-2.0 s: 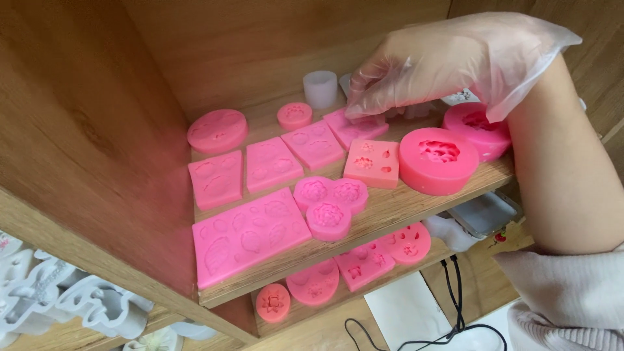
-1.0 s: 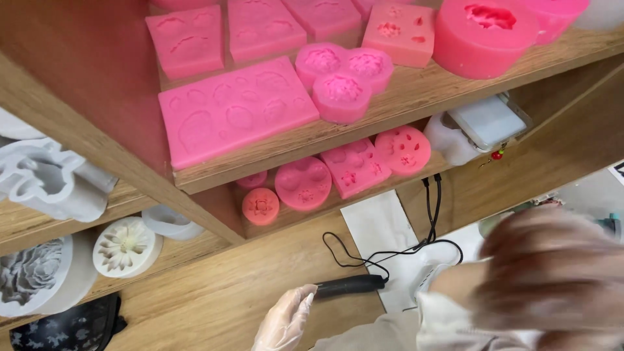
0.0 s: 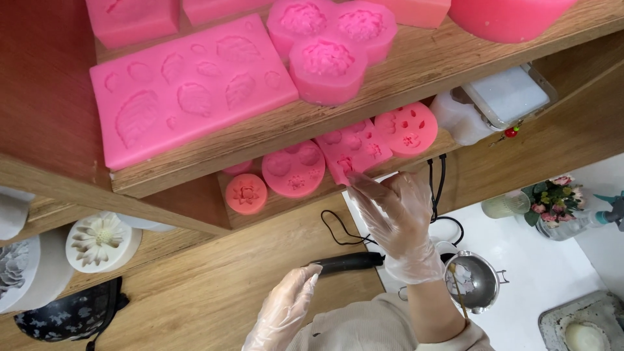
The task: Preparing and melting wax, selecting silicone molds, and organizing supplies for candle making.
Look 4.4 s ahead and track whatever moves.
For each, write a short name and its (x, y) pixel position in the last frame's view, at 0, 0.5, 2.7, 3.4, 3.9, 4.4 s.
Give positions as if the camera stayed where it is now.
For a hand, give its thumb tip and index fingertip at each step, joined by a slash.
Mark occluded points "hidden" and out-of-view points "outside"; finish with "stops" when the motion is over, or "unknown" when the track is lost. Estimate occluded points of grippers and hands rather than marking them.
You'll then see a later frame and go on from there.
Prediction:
right hand: (350, 186)/(354, 174) (343, 194)/(353, 176) (384, 81)/(397, 34) (279, 209)/(289, 176) (86, 304)/(74, 272) outside

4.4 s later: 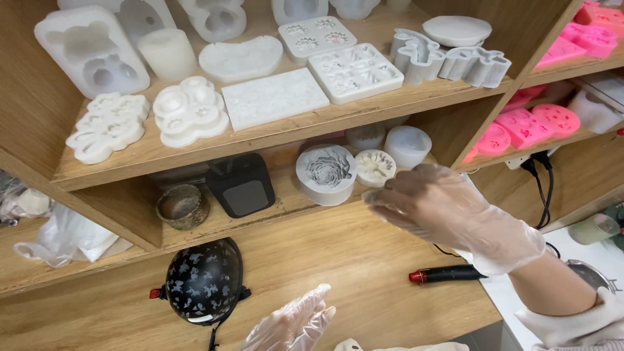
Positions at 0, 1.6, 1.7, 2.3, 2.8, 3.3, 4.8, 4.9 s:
small white cylindrical silicone mold: (168, 54) (168, 54) (168, 54) (168, 54) (146, 38) outside outside outside
left hand: (326, 310)/(321, 282) (251, 274)/(273, 267) (239, 280)/(263, 270) (175, 222)/(102, 185) (162, 154)/(128, 125) (156, 152)/(121, 118) (175, 163)/(147, 134) (173, 161)/(144, 133)
right hand: (380, 213)/(372, 196) (371, 203)/(367, 189) (354, 203)/(348, 188) (196, 67)/(173, 25) (140, 63)/(148, 16) outside (89, 1)/outside outside

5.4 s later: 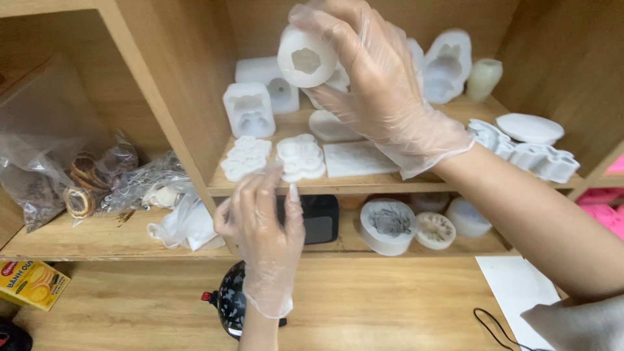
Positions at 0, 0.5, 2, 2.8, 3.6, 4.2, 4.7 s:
small white cylindrical silicone mold: (307, 58) outside outside outside outside outside outside
left hand: (294, 194)/(280, 171) (305, 297)/(316, 304) outside outside outside outside outside
right hand: (306, 76)/(308, 21) outside outside outside outside outside outside

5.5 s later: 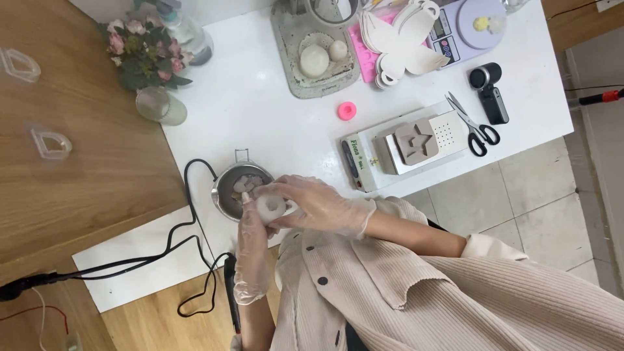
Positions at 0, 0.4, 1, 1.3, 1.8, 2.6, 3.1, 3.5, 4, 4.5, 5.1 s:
small white cylindrical silicone mold: (272, 207) (368, 129) (363, 118) (354, 119) (366, 134) stops
left hand: (244, 198)/(274, 199) (272, 199)/(284, 198) (269, 209)/(282, 209) (264, 218)/(279, 214) (258, 236)/(273, 226) (250, 239)/(264, 228) (242, 239)/(259, 226) (257, 243)/(267, 227) (237, 230)/(226, 227) (267, 230)/(273, 229) (262, 229)/(270, 235)
right hand: (274, 231)/(256, 192) (361, 153)/(343, 126) (362, 121)/(360, 105) (352, 135)/(358, 110) (255, 107)/(250, 83) (246, 124)/(242, 108) (253, 77)/(259, 88) (248, 171)/(235, 165) (273, 198)/(274, 183) (253, 167)/(247, 168) (266, 173)/(268, 176)

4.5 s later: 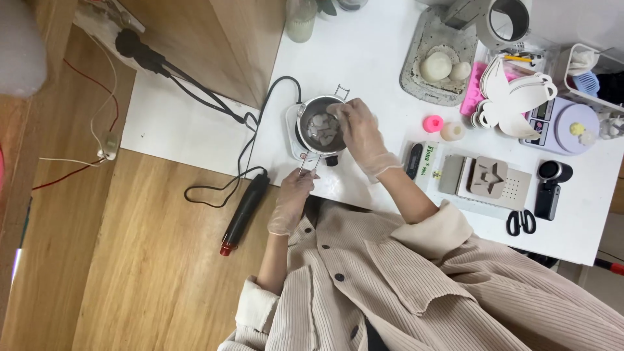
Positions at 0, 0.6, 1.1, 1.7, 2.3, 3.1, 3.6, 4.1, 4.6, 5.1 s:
small brown stirring spoon: (333, 117) (333, 128) (332, 125) (339, 127) (335, 123) (339, 127) (325, 132) (321, 126) (326, 127) (319, 123)
right hand: (338, 111)/(330, 110) (343, 123)/(339, 128) (334, 127)/(333, 123) (344, 123)/(345, 127) (338, 125)/(335, 124) (352, 119)/(346, 118) (339, 124)/(338, 121) (329, 126)/(321, 124) (335, 120)/(332, 121) (328, 133)/(324, 125)

